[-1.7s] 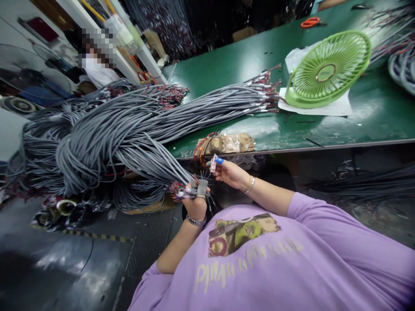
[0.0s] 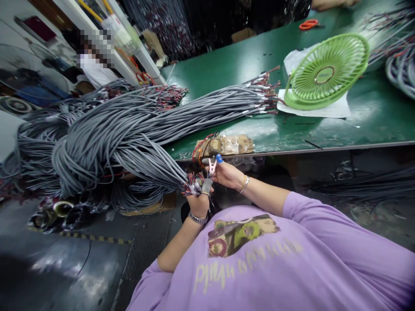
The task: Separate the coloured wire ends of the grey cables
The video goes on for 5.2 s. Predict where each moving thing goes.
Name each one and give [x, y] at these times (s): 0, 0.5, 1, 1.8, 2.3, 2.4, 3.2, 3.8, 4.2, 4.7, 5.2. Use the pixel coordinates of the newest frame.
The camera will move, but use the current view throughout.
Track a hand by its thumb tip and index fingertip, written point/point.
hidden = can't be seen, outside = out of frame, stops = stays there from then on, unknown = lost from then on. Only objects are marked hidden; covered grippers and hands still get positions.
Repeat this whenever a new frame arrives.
bunch of grey cables with coloured wire ends: [184, 180] [184, 181] [181, 186] [183, 192] [144, 189] [141, 189] [150, 189] [162, 186] [176, 182] [186, 189] [178, 184]
left hand: [209, 181]/[210, 188] [210, 182]/[210, 189] [203, 186]/[205, 192] [216, 189]/[213, 181] [166, 173]/[171, 173] [162, 173]/[168, 173] [190, 191]/[187, 175] [184, 186]/[189, 179] [205, 187]/[206, 188] [216, 200]/[213, 201] [202, 186]/[204, 190]
right hand: [214, 153]/[209, 166] [214, 153]/[208, 163] [221, 157]/[213, 168] [205, 199]/[210, 193] [185, 186]/[193, 186] [188, 196]/[189, 193] [196, 195]/[192, 191] [202, 198]/[200, 198] [206, 203]/[206, 200] [206, 192]/[210, 189] [206, 191]/[212, 189]

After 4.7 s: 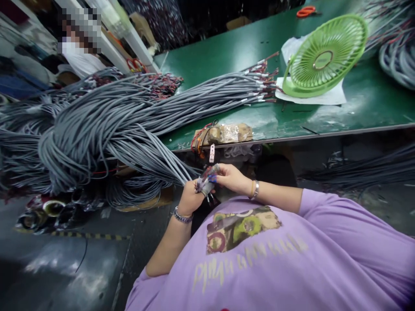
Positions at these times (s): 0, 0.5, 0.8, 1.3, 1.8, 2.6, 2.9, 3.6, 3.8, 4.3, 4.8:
bunch of grey cables with coloured wire ends: [187, 177] [178, 172] [183, 171] [179, 171] stops
left hand: [216, 188]/[214, 188] [202, 173]/[205, 178] [210, 175]/[211, 184] [204, 174]/[204, 182] [208, 179]/[207, 189] [207, 177]/[207, 188] [210, 176]/[209, 187] [208, 177]/[207, 188] stops
right hand: [207, 179]/[210, 177] [207, 178]/[213, 177] [211, 174]/[216, 174] [209, 181]/[216, 179] [206, 175]/[208, 174] [212, 169]/[212, 173] [212, 174]/[214, 173] [208, 175]/[212, 174] [211, 177]/[214, 176] [210, 178]/[212, 176] [211, 170]/[211, 170]

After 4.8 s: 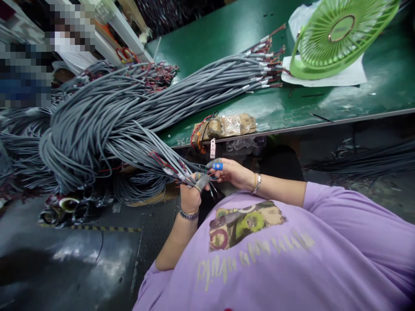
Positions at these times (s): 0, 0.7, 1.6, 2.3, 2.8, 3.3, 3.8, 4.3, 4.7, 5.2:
bunch of grey cables with coloured wire ends: [180, 172] [180, 172] [185, 162] [186, 162] [184, 164] [187, 163] [187, 163] [185, 166] stops
left hand: [207, 176]/[207, 187] [208, 176]/[209, 187] [214, 168]/[210, 176] [217, 167]/[213, 175] [213, 169]/[211, 180] [214, 166]/[214, 175] [215, 166]/[214, 176] [210, 167]/[211, 177] [212, 165]/[214, 175] [209, 168]/[211, 177]
right hand: [212, 167]/[212, 167] [212, 166]/[215, 167] [212, 136]/[207, 152] [214, 134]/[209, 148] [214, 142]/[209, 149] [217, 139]/[214, 151] [215, 133]/[207, 148] [214, 143]/[208, 148] [214, 136]/[210, 148] [216, 137]/[208, 149]

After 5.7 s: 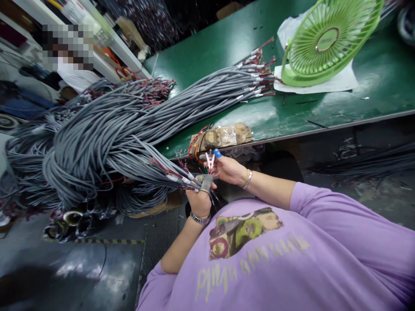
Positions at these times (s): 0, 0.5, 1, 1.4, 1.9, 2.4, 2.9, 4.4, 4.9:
right hand: [213, 148]/[205, 160] [211, 147]/[205, 158] [215, 147]/[206, 161] [212, 153]/[207, 161] [212, 148]/[204, 161] [210, 146]/[207, 159] [214, 146]/[206, 159] [214, 166]/[215, 172] [212, 148]/[208, 163]

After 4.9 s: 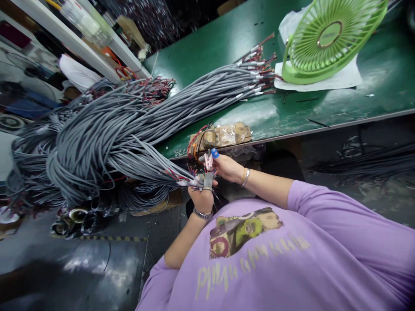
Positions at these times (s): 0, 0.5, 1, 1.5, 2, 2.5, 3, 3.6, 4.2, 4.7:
bunch of grey cables with coloured wire ends: [187, 179] [186, 179] [190, 182] [185, 180] [184, 184] [179, 184] [181, 183] [181, 185] stops
left hand: [210, 175]/[215, 182] [211, 176]/[215, 184] [217, 185]/[220, 191] [214, 181]/[216, 184] [217, 195]/[216, 197] [206, 184]/[209, 191] [208, 184]/[212, 191] [208, 184]/[211, 189] [202, 183]/[207, 190] [202, 184]/[206, 190]
right hand: [210, 148]/[207, 163] [213, 147]/[206, 163] [212, 180]/[215, 178] [219, 178]/[216, 173] [203, 184]/[209, 182] [208, 182]/[209, 180] [205, 181]/[209, 178] [205, 180]/[213, 179] [202, 181]/[207, 180] [203, 182]/[208, 180]

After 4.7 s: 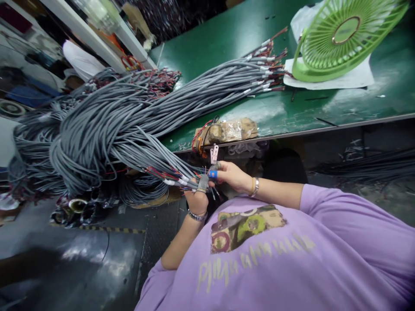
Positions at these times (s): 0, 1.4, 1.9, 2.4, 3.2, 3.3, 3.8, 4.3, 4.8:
bunch of grey cables with coloured wire ends: [184, 179] [182, 175] [186, 167] [187, 169] [187, 168] [187, 169] [187, 169] [185, 173] [188, 175]
left hand: [205, 177]/[209, 184] [207, 176]/[210, 179] [213, 169]/[215, 175] [216, 171]/[216, 178] [213, 169]/[215, 177] [213, 170]/[215, 177] [213, 170]/[215, 178] [211, 174]/[214, 182] [217, 177]/[218, 187]
right hand: [208, 175]/[212, 174] [219, 150]/[218, 160] [214, 143]/[209, 155] [217, 140]/[209, 155] [217, 140]/[208, 153] [217, 140]/[208, 153] [218, 140]/[209, 153] [214, 148]/[211, 158] [215, 176]/[221, 174]

